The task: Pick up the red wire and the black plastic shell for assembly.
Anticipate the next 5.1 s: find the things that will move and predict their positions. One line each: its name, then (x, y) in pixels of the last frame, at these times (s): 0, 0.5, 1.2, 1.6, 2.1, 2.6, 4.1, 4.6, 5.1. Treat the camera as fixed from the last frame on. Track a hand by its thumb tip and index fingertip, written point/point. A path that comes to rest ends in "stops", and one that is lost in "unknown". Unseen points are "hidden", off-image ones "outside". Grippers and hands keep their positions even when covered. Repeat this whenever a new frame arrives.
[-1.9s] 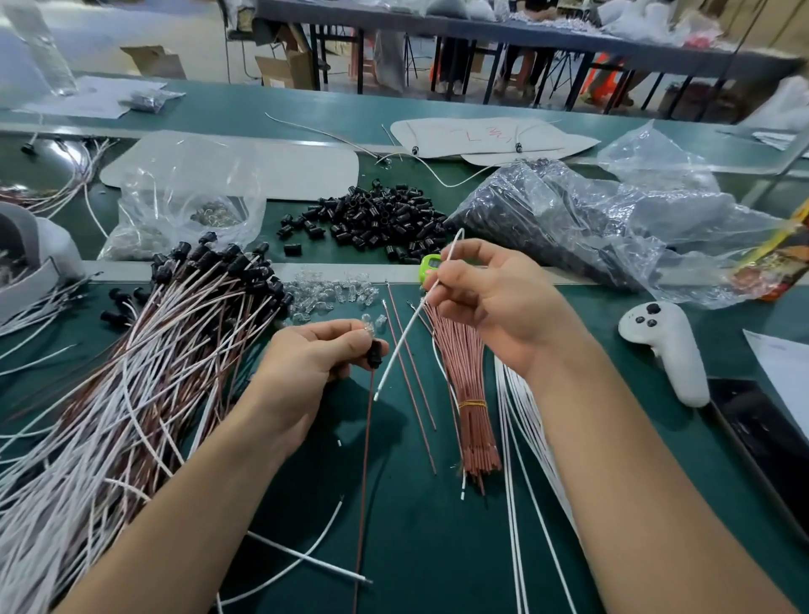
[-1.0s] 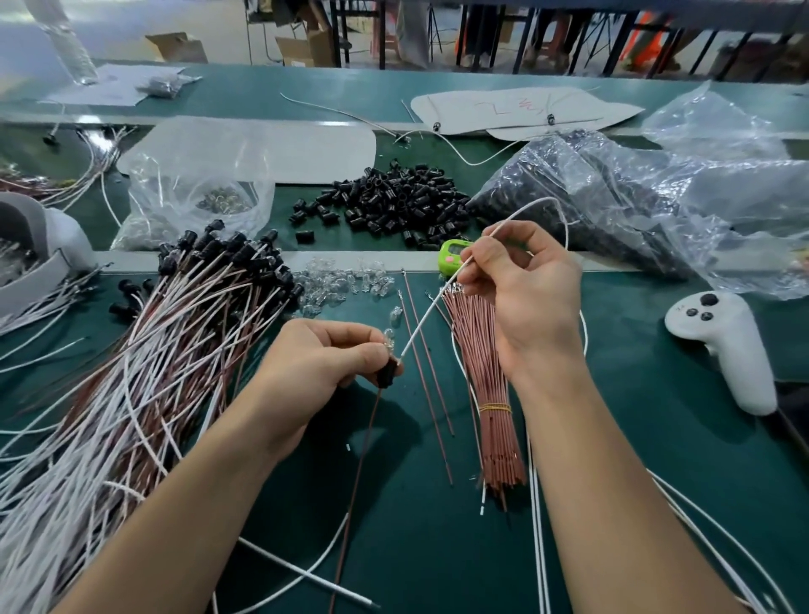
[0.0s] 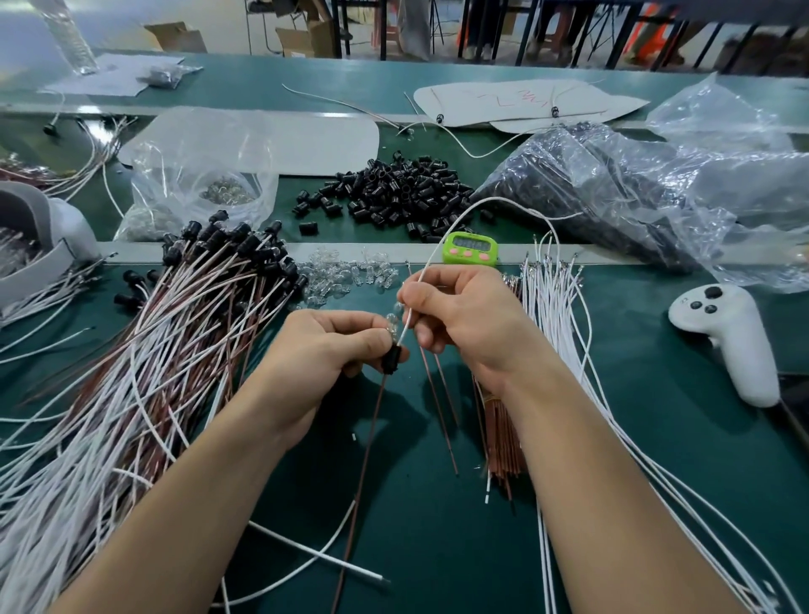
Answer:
black plastic shell: (391, 360) (395, 362) (387, 358) (392, 353) (391, 340) (394, 335) (399, 330) (394, 325) (373, 304)
red wire: (362, 475) (363, 476) (366, 472) (369, 466) (377, 462) (365, 463) (331, 455) (334, 451) (336, 442)
white wire: (460, 219) (450, 249) (456, 247) (459, 241) (440, 228) (434, 233) (431, 239) (432, 241) (406, 243)
left hand: (389, 339)/(399, 340) (393, 345)/(402, 350) (384, 343)/(391, 347) (391, 337)/(396, 340) (384, 323)/(396, 321) (391, 352)/(396, 300) (389, 334)/(374, 297) (385, 330)/(364, 289) (368, 315)/(353, 274)
right hand: (403, 293)/(404, 303) (390, 293)/(398, 305) (392, 326)/(404, 339) (391, 324)/(406, 338) (399, 314)/(402, 325) (399, 314)/(402, 323) (411, 296)/(418, 312) (413, 313)/(405, 316) (363, 330)/(362, 351)

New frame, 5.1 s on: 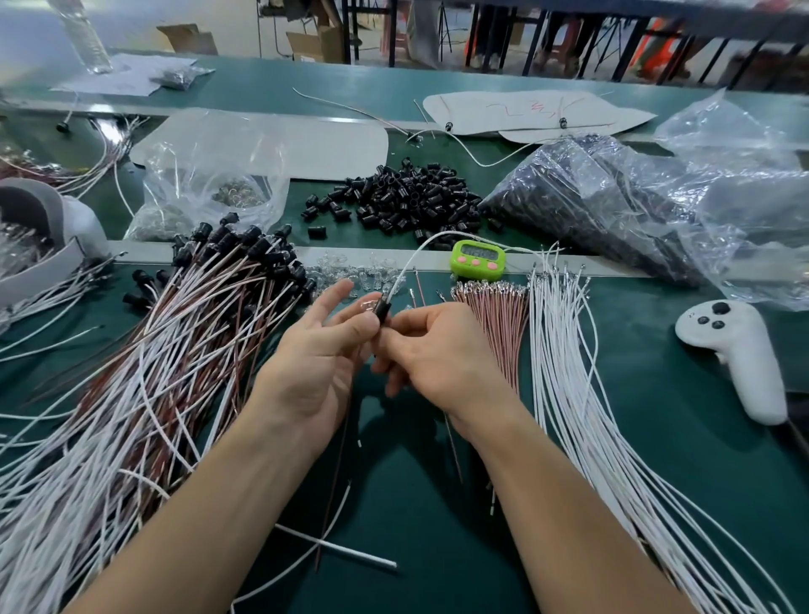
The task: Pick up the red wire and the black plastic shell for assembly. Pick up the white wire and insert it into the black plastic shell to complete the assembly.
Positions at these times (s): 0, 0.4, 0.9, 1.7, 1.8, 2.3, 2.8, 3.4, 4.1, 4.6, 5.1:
black plastic shell: (382, 311) (351, 292) (279, 261) (381, 314) (389, 312) (356, 298) (361, 306) (366, 309) (372, 306) (365, 314) (373, 312)
red wire: (341, 449) (344, 432) (328, 373) (375, 453) (383, 452) (409, 413) (410, 421) (412, 423) hidden hidden hidden
white wire: (417, 252) (357, 254) (401, 322) (381, 290) (386, 286) (394, 329) (376, 326) (377, 328) (513, 380) stops
left hand: (377, 322)/(362, 280) (345, 303)/(333, 273) (275, 270)/(273, 249) (377, 325)/(369, 291) (377, 319)/(377, 297) (353, 298)/(358, 291) (355, 300)/(359, 295) (362, 303)/(357, 292) (366, 301)/(359, 292) (358, 305)/(356, 296) (371, 310)/(367, 283)
right hand: (371, 337)/(370, 359) (392, 391)/(407, 393) (494, 377)/(516, 377) (375, 343)/(379, 324) (380, 342)/(383, 326) (394, 344)/(384, 335) (380, 334)/(367, 306) (378, 324)/(378, 349) (380, 320)/(374, 347) (375, 331)/(381, 356) (380, 329)/(378, 338)

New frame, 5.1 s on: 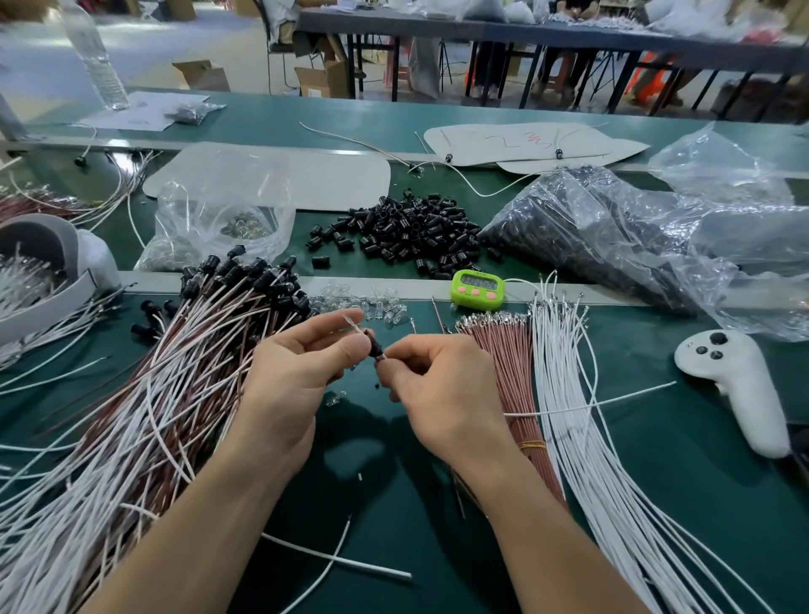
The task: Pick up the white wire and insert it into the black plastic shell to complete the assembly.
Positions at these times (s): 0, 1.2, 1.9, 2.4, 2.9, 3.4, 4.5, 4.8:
black plastic shell: (373, 344) (361, 340) (367, 361) (373, 355) (370, 358) (368, 358) (334, 360) (374, 393)
red wire: hidden (426, 461) (412, 459) (422, 460) (421, 460) (416, 464) (375, 482) (390, 503)
white wire: (513, 415) (511, 416) (519, 434) (519, 435) (522, 436) (514, 437) (373, 447) (453, 497)
left hand: (371, 342)/(367, 316) (355, 330)/(349, 317) (367, 343)/(369, 323) (367, 335)/(365, 325) (369, 338)/(368, 336) (370, 338)/(363, 343) (346, 335)/(343, 333) (391, 358)/(387, 351)
right hand: (380, 360)/(378, 369) (378, 371)/(371, 383) (372, 380)/(360, 377) (377, 373)/(366, 367) (372, 374)/(363, 368) (366, 373)/(362, 382) (349, 388)/(341, 391) (388, 343)/(390, 340)

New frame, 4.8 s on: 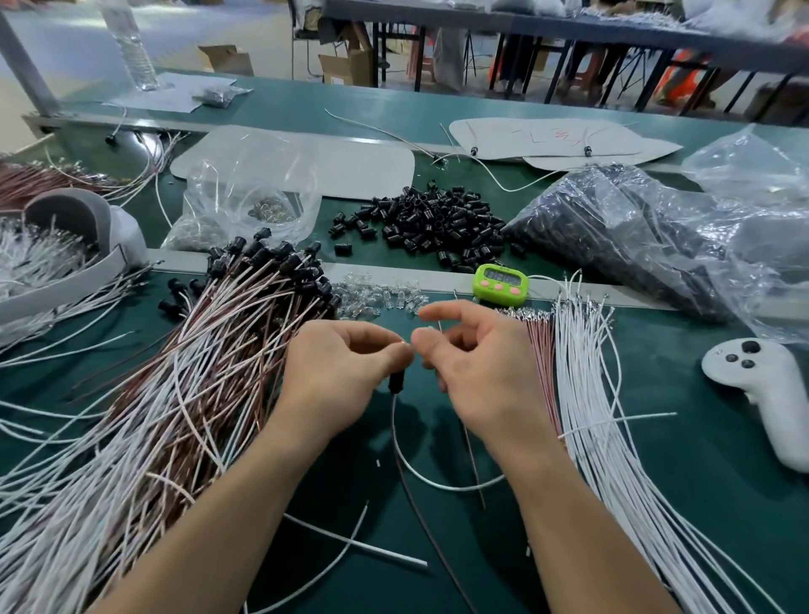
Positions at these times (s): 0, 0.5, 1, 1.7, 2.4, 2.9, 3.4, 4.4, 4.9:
black plastic shell: (396, 381) (403, 387) (406, 384) (388, 361) (388, 359) (400, 393) (398, 391) (396, 401) (400, 399)
red wire: (407, 491) (412, 496) (422, 495) (410, 477) (398, 478) (398, 505) (389, 506) (387, 513) (383, 517)
white wire: (470, 489) (480, 497) (506, 503) (507, 489) (502, 499) (477, 544) (438, 561) (435, 567) (432, 567)
small clear plastic insert: hidden (427, 339) (414, 340) (399, 370) (405, 357) (416, 343) (420, 353) (422, 364) (416, 364)
left hand: (413, 348)/(410, 341) (425, 359)/(415, 347) (422, 358)/(412, 351) (393, 326)/(390, 321) (396, 331)/(395, 325) (410, 365)/(412, 364) (413, 363)/(419, 358) (419, 365)/(431, 339) (425, 362)/(434, 332)
right hand: (412, 332)/(414, 329) (432, 336)/(426, 329) (422, 338)/(413, 333) (404, 361)/(398, 366) (411, 352)/(403, 351) (425, 334)/(416, 336) (427, 354)/(418, 349) (431, 358)/(421, 358) (423, 358)/(413, 353)

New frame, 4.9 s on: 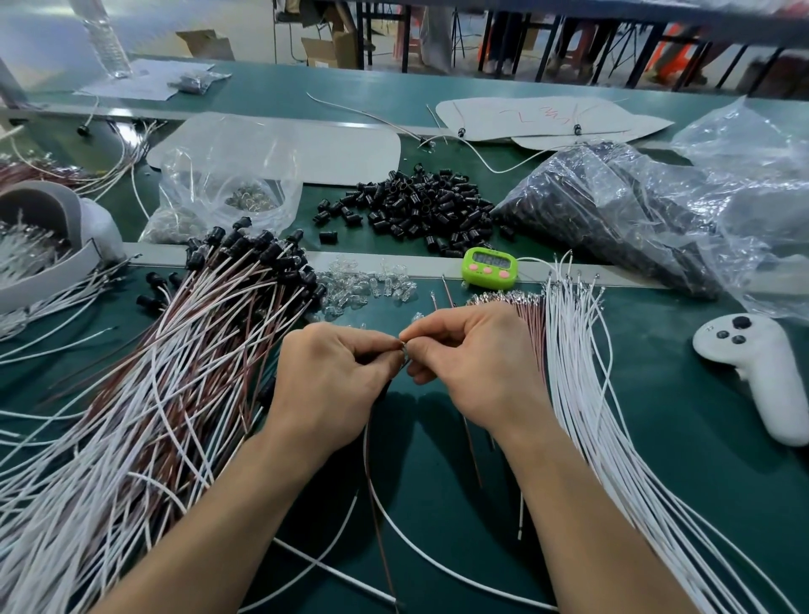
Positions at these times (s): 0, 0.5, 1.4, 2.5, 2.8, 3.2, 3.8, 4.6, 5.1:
left hand: (412, 348)/(420, 317) (396, 357)/(410, 345) (400, 353)/(405, 342) (407, 350)/(405, 337) (405, 350)/(409, 335) (404, 348)/(408, 330) (405, 356)/(411, 349) (404, 349)/(408, 335) (410, 356)/(416, 349)
right hand: (412, 344)/(401, 339) (415, 333)/(406, 325) (409, 334)/(404, 323) (416, 333)/(409, 323) (418, 334)/(411, 324) (416, 334)/(408, 327) (410, 339)/(408, 331) (404, 339)/(396, 328) (412, 332)/(410, 322)

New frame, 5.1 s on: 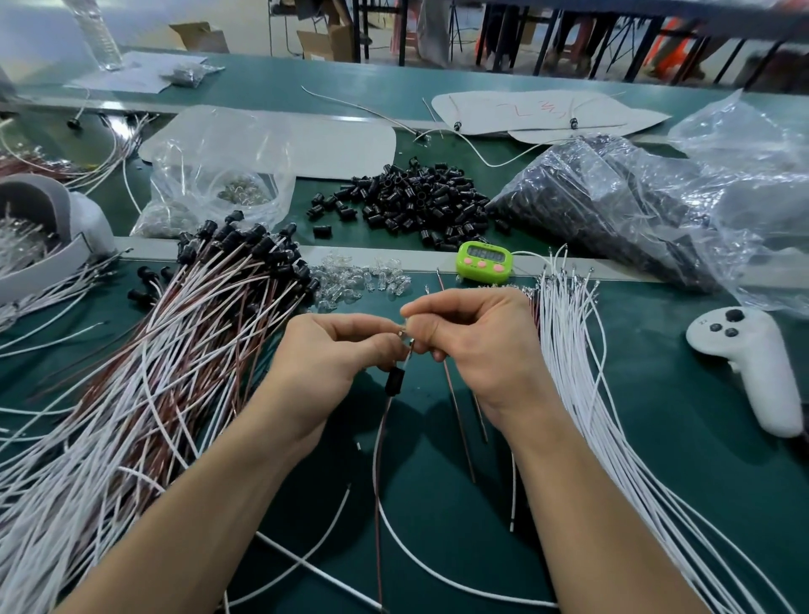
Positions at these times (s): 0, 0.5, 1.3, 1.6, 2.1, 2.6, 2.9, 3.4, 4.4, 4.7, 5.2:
black plastic shell: (394, 381) (382, 376) (374, 361) (376, 357) (379, 357) (380, 357) (375, 365) (373, 377) (370, 402) (365, 410) (359, 420)
red wire: (377, 496) (371, 489) (373, 480) (373, 475) (375, 472) (376, 473) (374, 483) (365, 490) (353, 509) (345, 518) (334, 526)
white wire: (411, 555) (412, 545) (418, 528) (420, 520) (422, 519) (420, 518) (419, 522) (414, 529) (402, 549) (395, 551) (386, 561)
small clear plastic insert: (406, 338) (397, 328) (385, 307) (384, 305) (392, 310) (391, 308) (392, 316) (395, 329) (399, 349) (397, 357) (398, 367)
left hand: (402, 349)/(408, 342) (395, 344)/(399, 340) (381, 323)/(389, 320) (385, 319)/(388, 313) (387, 325)/(395, 318) (388, 324)/(393, 316) (385, 333)/(389, 330) (386, 344)/(393, 335) (392, 371)/(394, 376) (389, 381)/(393, 388) (391, 389)/(395, 397)
right hand: (404, 325)/(401, 314) (407, 314)/(401, 302) (380, 326)/(385, 328) (389, 324)/(387, 324) (391, 328)/(389, 327) (391, 325)/(389, 326) (389, 333)/(391, 332) (390, 346)/(390, 346) (392, 371)/(397, 367) (389, 378)/(396, 355) (391, 387)/(389, 363)

